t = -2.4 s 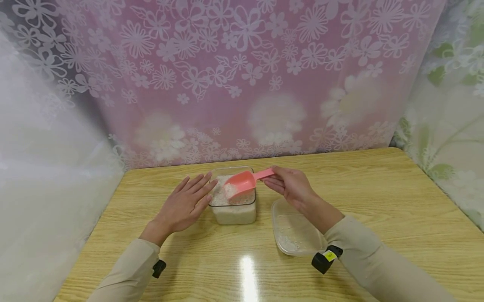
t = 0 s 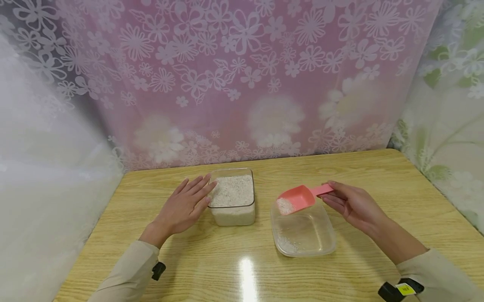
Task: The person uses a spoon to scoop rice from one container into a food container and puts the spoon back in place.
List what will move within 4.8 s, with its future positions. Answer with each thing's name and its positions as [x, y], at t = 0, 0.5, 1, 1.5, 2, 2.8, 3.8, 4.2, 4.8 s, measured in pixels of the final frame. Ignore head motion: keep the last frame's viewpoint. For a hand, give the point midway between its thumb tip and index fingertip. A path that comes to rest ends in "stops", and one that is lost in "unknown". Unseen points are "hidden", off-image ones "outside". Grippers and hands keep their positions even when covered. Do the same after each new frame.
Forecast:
pink plastic scoop: [301, 197] [307, 209] [306, 215] [303, 217] [301, 216] [300, 216] [303, 213] [305, 209] [307, 196]
right hand: [332, 184] [338, 193] [336, 198] [332, 198] [328, 198] [326, 196] [327, 191] [329, 187] [336, 176]

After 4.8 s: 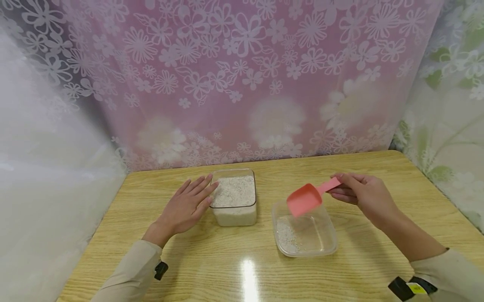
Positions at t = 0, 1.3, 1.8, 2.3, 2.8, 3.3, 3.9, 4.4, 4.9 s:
pink plastic scoop: [309, 197] [266, 171] [255, 174] [245, 182] [241, 187] [238, 190] stops
right hand: [337, 176] [296, 154] [283, 156] [270, 159] [262, 168] [261, 172] stops

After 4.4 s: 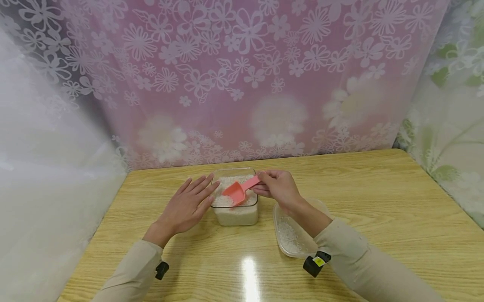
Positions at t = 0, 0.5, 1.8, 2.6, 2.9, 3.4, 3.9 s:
pink plastic scoop: [238, 191] [239, 191] [247, 183] [269, 178] [282, 179] [306, 187] [313, 198]
right hand: [261, 174] [263, 174] [277, 169] [300, 165] [314, 167] [339, 176] [346, 188]

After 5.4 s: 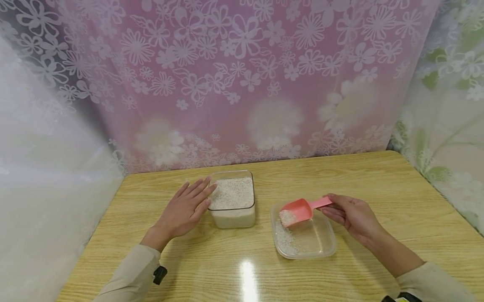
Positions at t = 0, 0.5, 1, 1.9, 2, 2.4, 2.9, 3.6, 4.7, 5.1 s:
pink plastic scoop: [302, 210] [300, 210] [302, 210] [307, 210] [307, 210] [308, 211] [311, 207] [309, 187] [265, 174] [251, 181]
right hand: [331, 196] [328, 195] [330, 194] [333, 192] [333, 192] [334, 192] [339, 187] [342, 171] [296, 158] [280, 161]

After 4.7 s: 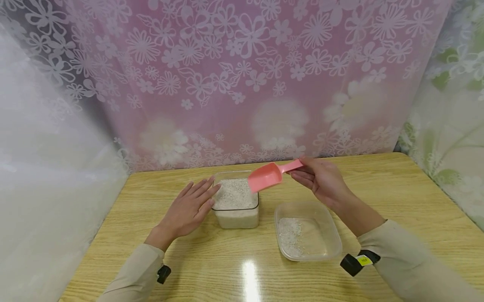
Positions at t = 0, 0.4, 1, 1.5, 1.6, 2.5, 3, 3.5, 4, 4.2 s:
pink plastic scoop: [270, 175] [256, 181] [244, 191] [238, 195] [237, 195] [238, 194] [243, 190] [251, 184] [268, 181] [276, 181]
right hand: [302, 159] [285, 162] [268, 170] [260, 175] [260, 176] [264, 177] [272, 175] [281, 170] [299, 168] [308, 168]

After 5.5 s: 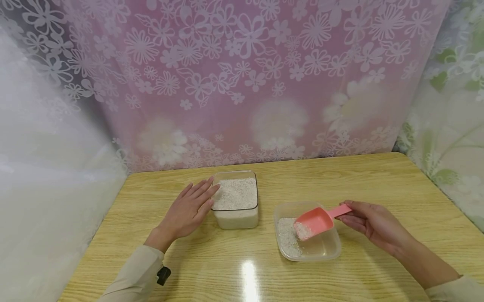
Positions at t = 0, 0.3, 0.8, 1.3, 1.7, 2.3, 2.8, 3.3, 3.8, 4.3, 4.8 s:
pink plastic scoop: [319, 221] [319, 224] [319, 228] [320, 229] [320, 228] [321, 227] [322, 229] [326, 218] [329, 204] [317, 186] [296, 175]
right hand: [349, 204] [347, 207] [348, 210] [349, 209] [349, 207] [347, 205] [346, 207] [356, 197] [364, 185] [354, 169] [330, 160]

